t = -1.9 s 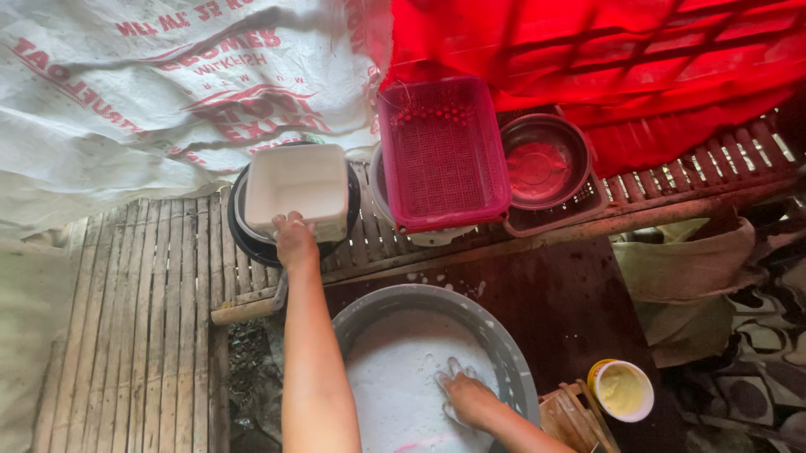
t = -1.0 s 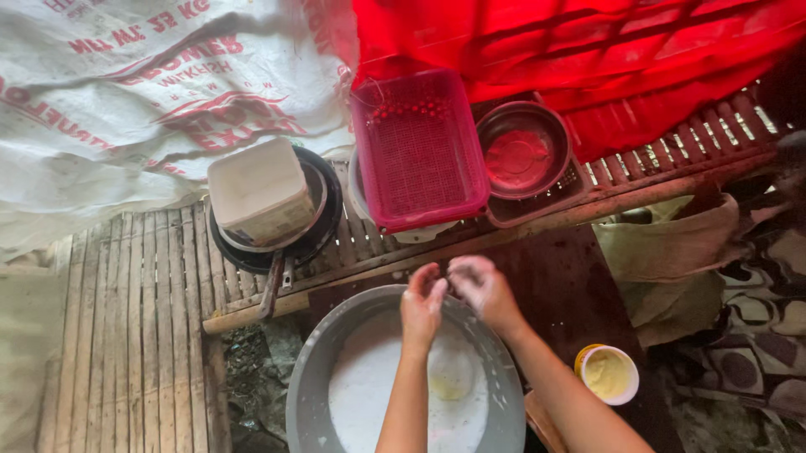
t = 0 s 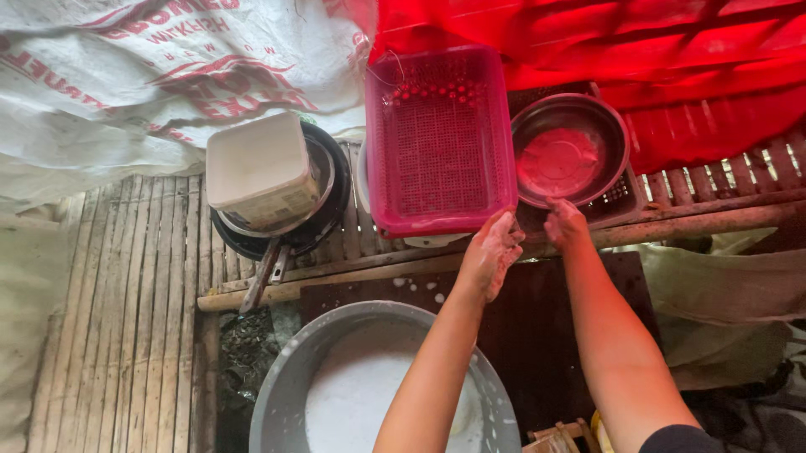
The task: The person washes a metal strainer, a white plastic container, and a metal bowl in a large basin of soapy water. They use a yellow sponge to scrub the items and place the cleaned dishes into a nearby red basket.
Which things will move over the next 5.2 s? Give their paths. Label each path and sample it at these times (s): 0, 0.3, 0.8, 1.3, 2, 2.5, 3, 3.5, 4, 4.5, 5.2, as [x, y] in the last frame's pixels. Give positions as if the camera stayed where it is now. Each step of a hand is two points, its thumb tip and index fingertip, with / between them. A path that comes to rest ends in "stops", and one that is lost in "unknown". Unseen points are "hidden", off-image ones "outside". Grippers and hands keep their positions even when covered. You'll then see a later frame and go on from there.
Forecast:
metal bowl: [567, 151] [564, 164] [581, 147] [375, 292] [393, 335] [389, 340] [381, 386] [392, 397] [377, 396] [399, 396] [401, 403]
round yellow sponge: [435, 449] [435, 449] [435, 449] [435, 449] hidden hidden outside outside outside outside outside
left hand: [505, 217]/[513, 209] [493, 230]/[497, 218] [464, 260]/[465, 247] [355, 352]/[360, 353] [361, 404]/[350, 382] outside/[439, 434] outside/[417, 452] outside outside/[414, 450] outside/[444, 449] outside/[442, 452]
right hand: [556, 191]/[548, 189] [554, 192]/[564, 189] [605, 197]/[615, 195] [467, 320]/[467, 310] [465, 389]/[461, 382] [456, 405]/[457, 394] [445, 423]/[442, 413] [416, 419]/[409, 404] [608, 406]/[638, 396] [631, 424]/[645, 421] [615, 429]/[615, 414]

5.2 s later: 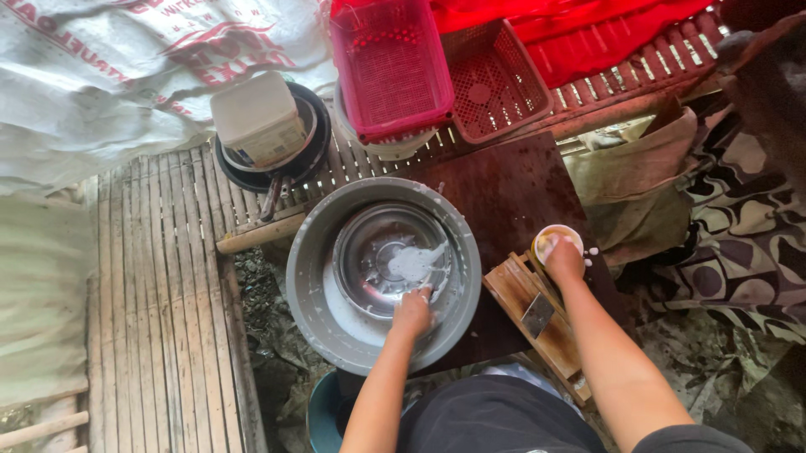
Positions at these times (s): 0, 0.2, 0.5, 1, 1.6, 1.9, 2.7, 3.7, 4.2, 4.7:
metal bowl: [392, 260] [392, 262] [385, 268] [352, 275] [378, 287] [386, 281] [384, 265] [329, 269] [358, 274] [348, 268]
round yellow sponge: [555, 245] [561, 229] [454, 232] [434, 265] [355, 233] [352, 250] hidden [417, 235] [362, 282] [346, 333]
left hand: [436, 314]/[429, 289] [406, 287]/[384, 270] [351, 301]/[334, 301] [325, 296]/[314, 289] [358, 288]/[351, 263] [359, 290]/[350, 264] [359, 288]/[346, 259] [300, 290]/[285, 263] [335, 292]/[318, 262] [314, 264]/[301, 245]
right hand: [549, 245]/[549, 238] [570, 224]/[571, 221] [453, 228]/[455, 218] [431, 271]/[430, 265] [357, 233]/[353, 225] [371, 249]/[359, 238] [359, 275]/[351, 267] [415, 245]/[414, 235] [372, 276]/[363, 260] [374, 335]/[356, 307]

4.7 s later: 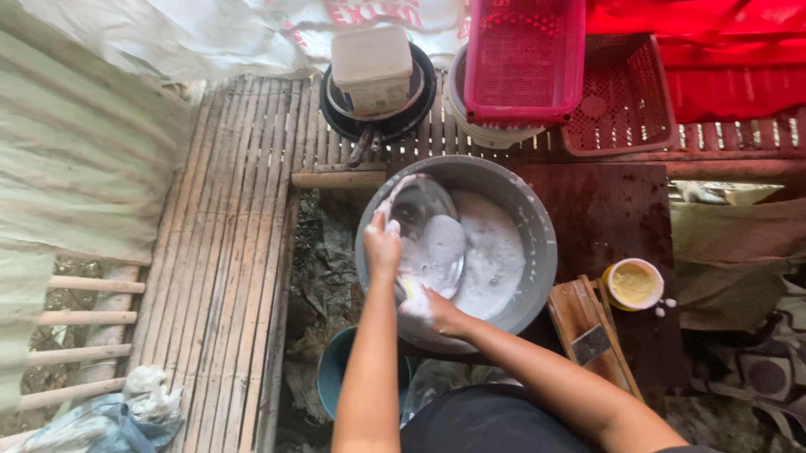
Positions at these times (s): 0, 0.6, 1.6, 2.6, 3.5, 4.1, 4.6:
metal bowl: [426, 239] [438, 243] [415, 239] [437, 252] [454, 275] stops
round yellow sponge: [413, 297] [421, 291] [513, 247] stops
pink scrubbing pad: hidden hidden hidden [439, 207] [458, 219] [465, 220] [434, 233]
left hand: [397, 225]/[391, 204] [399, 243]/[393, 215] [398, 248]/[399, 208] [422, 256]/[426, 221] [428, 266]/[432, 229] [423, 276]/[428, 236] [422, 259]/[431, 229]
right hand: [423, 311]/[415, 279] [415, 303]/[409, 280] [450, 316]/[440, 294] [428, 229]/[457, 192] [444, 224]/[464, 207] [462, 214]/[470, 206] [428, 248]/[442, 211]

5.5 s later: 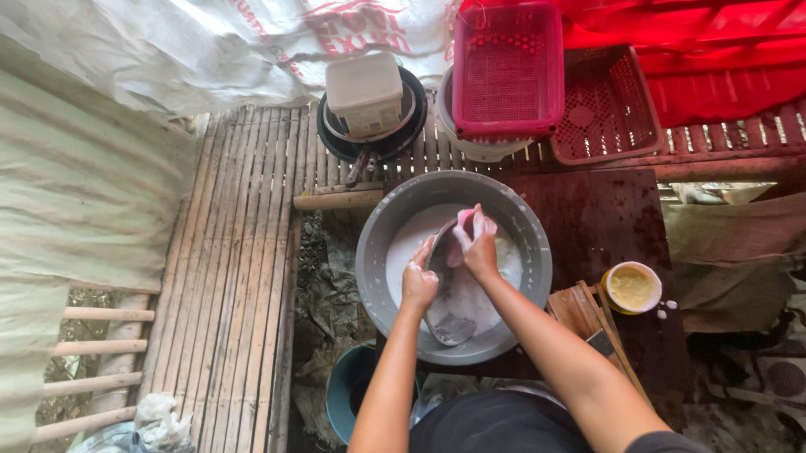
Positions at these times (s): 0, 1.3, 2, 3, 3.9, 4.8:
metal bowl: [453, 283] [454, 284] [458, 279] [461, 277] [451, 286] [435, 279]
pink scrubbing pad: [462, 234] [434, 241] [472, 238] [470, 234] [455, 230] [415, 245]
left hand: [425, 276]/[431, 240] [421, 271]/[425, 237] [429, 276]/[428, 240] [430, 279]/[425, 243] [419, 284]/[417, 250] [404, 271]/[406, 240]
right hand: [456, 226]/[476, 202] [433, 257]/[442, 221] [464, 229]/[478, 203] [462, 224]/[482, 197] [444, 231]/[452, 215] [421, 261]/[414, 227]

